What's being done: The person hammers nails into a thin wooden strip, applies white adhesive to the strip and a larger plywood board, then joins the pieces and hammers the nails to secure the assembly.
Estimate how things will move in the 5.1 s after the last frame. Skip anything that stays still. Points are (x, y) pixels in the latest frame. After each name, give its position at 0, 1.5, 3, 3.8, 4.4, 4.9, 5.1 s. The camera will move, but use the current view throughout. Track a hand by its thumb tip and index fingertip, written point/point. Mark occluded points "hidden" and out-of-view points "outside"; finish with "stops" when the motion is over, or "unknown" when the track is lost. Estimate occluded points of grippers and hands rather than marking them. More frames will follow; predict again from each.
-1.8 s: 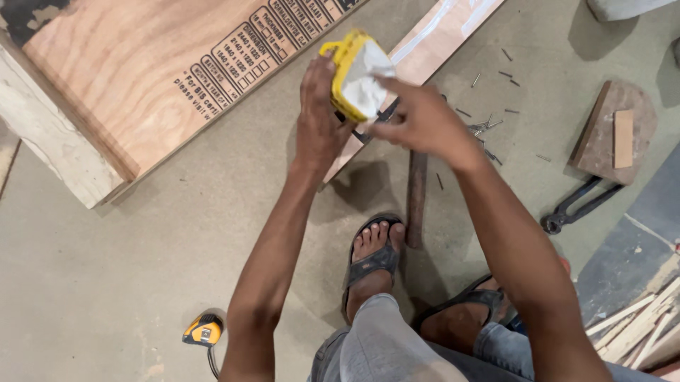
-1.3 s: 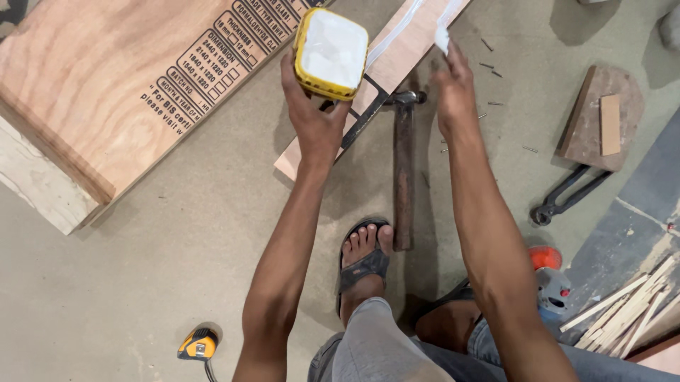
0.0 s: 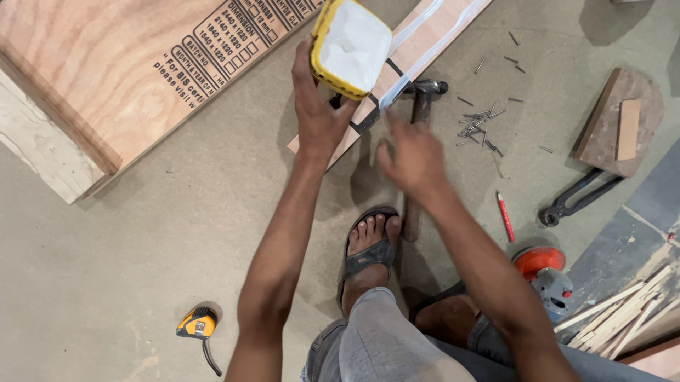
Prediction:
yellow tub of white glue: (352, 49) (351, 48) (301, 53) (384, 63) (323, 51) (302, 84) (306, 82)
thin plywood strip with nails: (441, 23) (441, 23) outside outside stops
left hand: (366, 89)/(307, 42) (368, 87)/(309, 39) (335, 94)/(253, 44) (380, 105)/(352, 42) (348, 85)/(280, 41) (325, 112)/(263, 86) (329, 113)/(263, 88)
right hand: (380, 144)/(389, 100) (439, 44)/outside (360, 126)/(381, 49) (379, 133)/(396, 66) (422, 93)/(427, 57) (414, 59)/(429, 17) (409, 70)/(417, 27)

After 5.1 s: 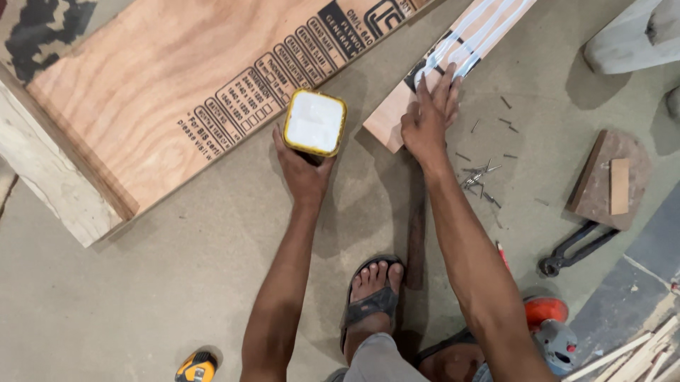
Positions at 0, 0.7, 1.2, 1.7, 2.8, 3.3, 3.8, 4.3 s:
yellow tub of white glue: (314, 124) (312, 121) (314, 116) (325, 111) (316, 102) stops
left hand: (335, 152)/(274, 130) (335, 148)/(274, 127) (337, 144)/(277, 119) (343, 138)/(292, 110) (339, 133)/(293, 119) (337, 140)/(294, 125) stops
right hand: (411, 113)/(418, 76) (397, 136)/(414, 90) (384, 120)/(431, 85) (360, 169)/(368, 120) (450, 86)/(459, 46) (409, 125)/(410, 94) (404, 150)/(410, 107) (412, 124)/(442, 83)

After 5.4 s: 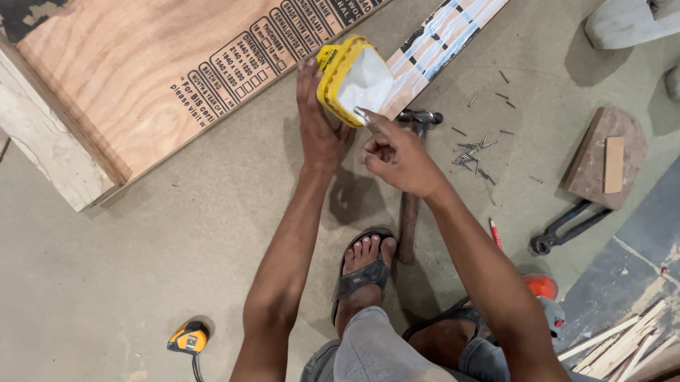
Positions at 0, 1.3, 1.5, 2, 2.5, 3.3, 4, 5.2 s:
yellow tub of white glue: (355, 81) (307, 85) stops
left hand: (363, 106)/(319, 74) (337, 129)/(294, 113) (338, 129)/(296, 113) (358, 148)/(333, 122) (362, 146)/(347, 117) (361, 142)/(349, 108) (358, 132)/(349, 105) (341, 127)/(299, 123)
right hand: (365, 158)/(359, 110) (391, 137)/(399, 100) (399, 127)/(406, 81) (405, 113)/(420, 65) (383, 118)/(394, 69) (393, 112)/(404, 71) (381, 27)/outside (405, 128)/(410, 99)

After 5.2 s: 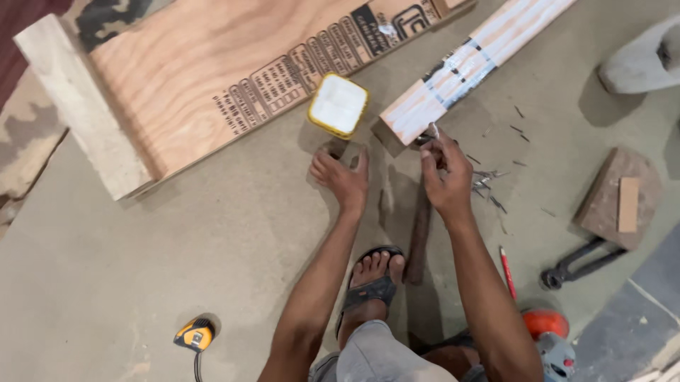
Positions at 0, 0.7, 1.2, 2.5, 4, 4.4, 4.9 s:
yellow tub of white glue: (338, 105) (379, 108) (386, 89) (546, 110) stops
left hand: (363, 149)/(325, 142) (365, 128)/(355, 102) (387, 121)/(352, 79) (227, 183)/(198, 173) (224, 186)/(202, 175) (220, 196)/(187, 188) (222, 195)/(182, 189)
right hand: (424, 151)/(431, 126) (362, 177)/(378, 114) (406, 169)/(408, 130) (384, 113)/(385, 93) (188, 167)/(184, 142) (180, 172)/(184, 147) (202, 178)/(188, 152)

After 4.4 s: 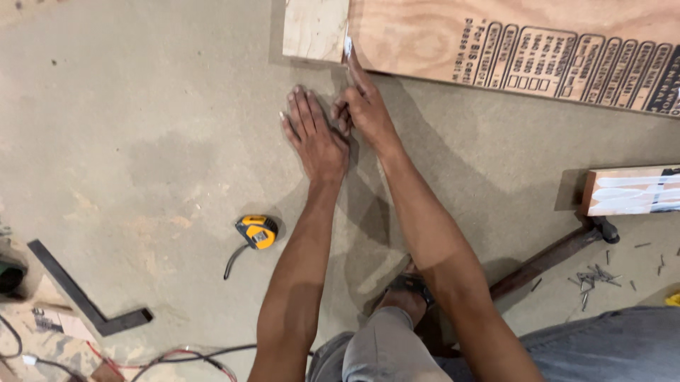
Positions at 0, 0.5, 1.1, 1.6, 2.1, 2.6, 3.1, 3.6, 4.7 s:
left hand: (332, 126)/(308, 91) (334, 124)/(304, 88) (318, 130)/(304, 91) (320, 127)/(306, 90) (319, 129)/(303, 90) (318, 125)/(303, 86) (332, 120)/(304, 84) (313, 120)/(299, 82) (360, 133)/(347, 99)
right hand: (344, 89)/(348, 47) (342, 101)/(347, 56) (355, 77)/(359, 30) (351, 65)/(355, 11) (346, 65)/(349, 14) (347, 61)/(352, 9) (343, 104)/(343, 52) (419, 95)/(453, 45) (473, 102)/(509, 64)

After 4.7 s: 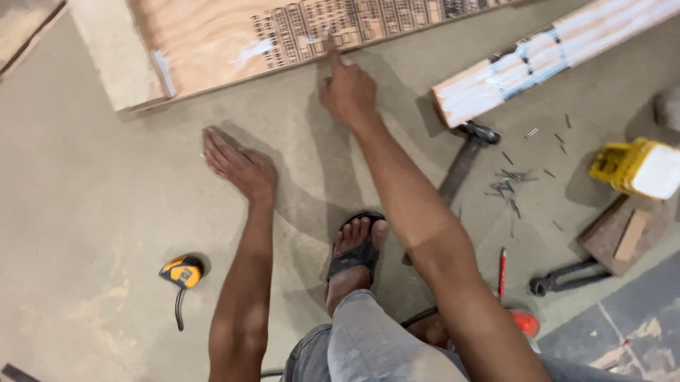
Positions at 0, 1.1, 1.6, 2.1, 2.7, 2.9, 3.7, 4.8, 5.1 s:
thin plywood strip with nails: (579, 40) (419, 91) (421, 86) (323, 82) (318, 70) (322, 85) (359, 109) (379, 132) (380, 131)
left hand: (250, 151)/(217, 129) (249, 146)/(245, 114) (221, 137)/(186, 142) (525, 79)/outside (479, 98)/(536, 22) (477, 118)/(552, 39) (503, 161)/(589, 89) (498, 208)/(592, 109) (499, 206)/(596, 101)
right hand: (329, 83)/(336, 39) (469, 86)/(563, 67) (446, 104)/(466, 73) (340, 89)/(321, 56) (504, 152)/(527, 137) (575, 167)/(625, 157) (583, 196)/(601, 177) (605, 213)/(651, 167) (614, 235)/(630, 179)

